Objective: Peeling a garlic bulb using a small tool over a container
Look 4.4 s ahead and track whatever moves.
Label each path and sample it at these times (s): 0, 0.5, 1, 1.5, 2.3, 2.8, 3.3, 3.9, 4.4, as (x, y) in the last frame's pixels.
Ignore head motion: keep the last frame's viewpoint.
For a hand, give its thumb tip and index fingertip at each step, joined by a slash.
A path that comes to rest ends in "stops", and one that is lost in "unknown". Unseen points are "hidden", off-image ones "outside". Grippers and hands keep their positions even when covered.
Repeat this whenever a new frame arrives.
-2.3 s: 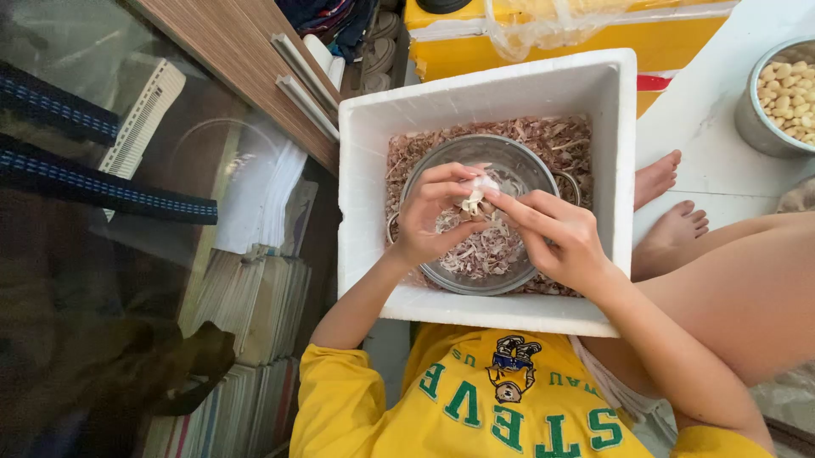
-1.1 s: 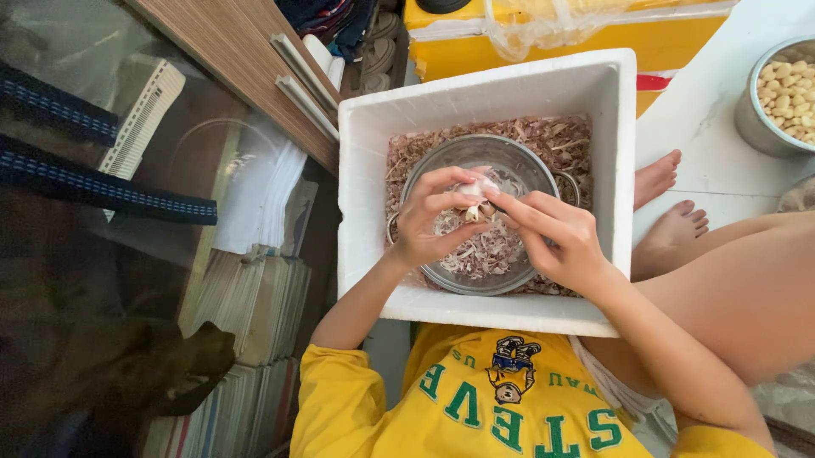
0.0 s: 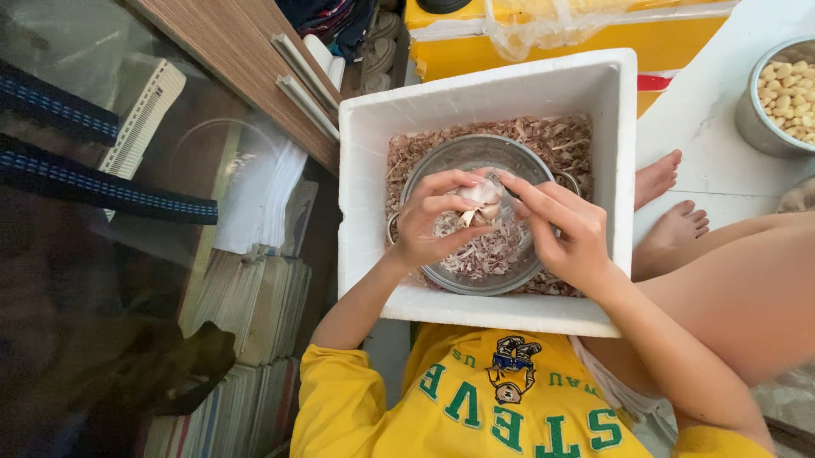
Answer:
left hand: (490, 228)/(473, 204) (490, 227)/(472, 206) (488, 228)/(469, 206) (485, 230)/(464, 209) (480, 229)/(457, 208) (488, 230)/(465, 211) (491, 221)/(476, 204) (489, 220)/(482, 213) (492, 223)/(488, 213)
right hand: (524, 198)/(504, 179) (527, 190)/(509, 168) (529, 186)/(514, 163) (529, 183)/(514, 160) (521, 208)/(490, 180) (524, 193)/(504, 165) (516, 194)/(498, 175) (507, 197)/(497, 171) (521, 200)/(512, 165)

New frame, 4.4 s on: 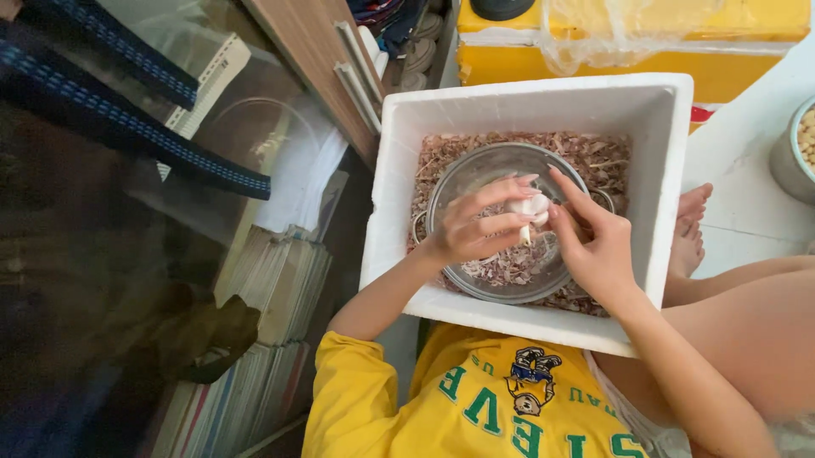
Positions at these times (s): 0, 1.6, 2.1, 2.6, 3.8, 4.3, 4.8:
garlic bulb: (531, 209) (488, 212) (526, 211) (513, 200) (495, 188) (498, 190) (503, 196)
left hand: (531, 229)/(530, 218) (493, 229)/(491, 223) (529, 231)/(529, 224) (516, 221)/(507, 213) (505, 202)/(488, 194) (508, 204)/(496, 194) (510, 211)/(501, 203)

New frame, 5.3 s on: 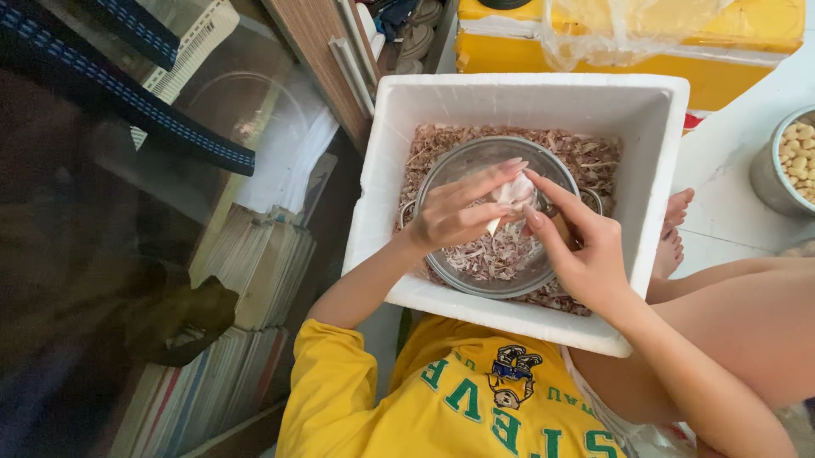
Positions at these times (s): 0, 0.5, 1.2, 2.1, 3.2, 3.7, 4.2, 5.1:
small wooden-handled knife: (551, 216) (545, 206) (532, 213) (530, 214) hidden hidden hidden (524, 218)
right hand: (532, 215)/(530, 175) (541, 213)/(531, 166) (539, 222)/(524, 176) (536, 221)/(523, 175) (535, 223)/(510, 200) stops

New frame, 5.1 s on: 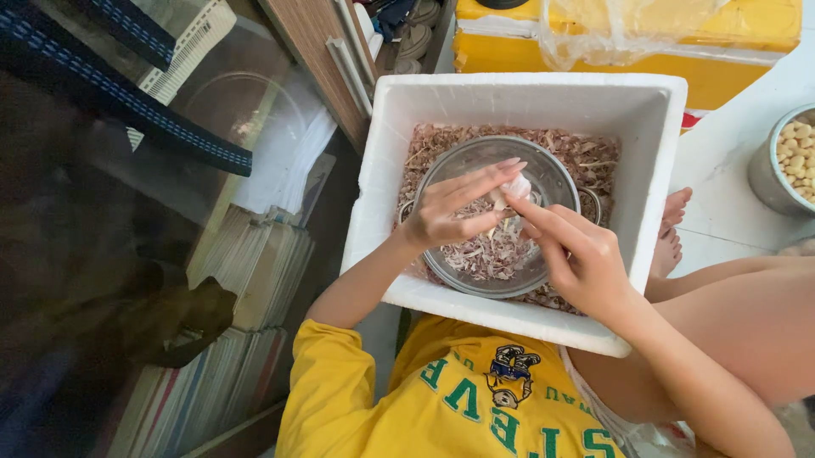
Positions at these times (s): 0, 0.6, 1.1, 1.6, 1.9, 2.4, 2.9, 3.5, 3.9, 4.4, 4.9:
right hand: (536, 221)/(509, 200) (540, 220)/(518, 186) (542, 220)/(513, 193) (539, 221)/(511, 194) (541, 219)/(519, 185) (534, 221)/(525, 172) (538, 223)/(511, 199) stops

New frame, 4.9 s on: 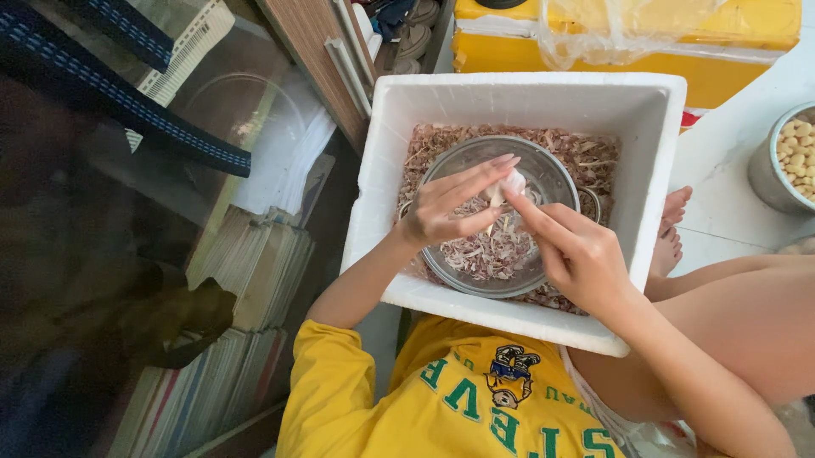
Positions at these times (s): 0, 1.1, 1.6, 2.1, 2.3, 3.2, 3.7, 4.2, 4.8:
right hand: (537, 219)/(510, 195) (540, 218)/(511, 196) (542, 218)/(512, 197) (548, 216)/(517, 194) (548, 214)/(524, 183) (539, 219)/(516, 189) stops

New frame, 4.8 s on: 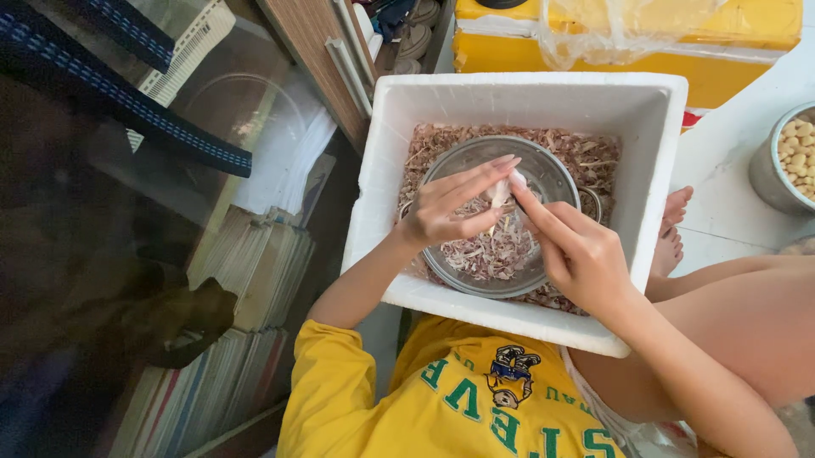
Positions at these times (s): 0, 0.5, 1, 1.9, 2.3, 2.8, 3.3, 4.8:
garlic bulb: (507, 184) (508, 185) (508, 184) (508, 186) (507, 186) (506, 186) (505, 183) (540, 196)
left hand: (507, 201)/(506, 212) (506, 201)/(506, 210) (506, 198)/(506, 210) (510, 201)/(507, 213) (508, 202)/(505, 213) (509, 200)/(503, 211) (505, 202)/(503, 210) (542, 208)/(534, 219)

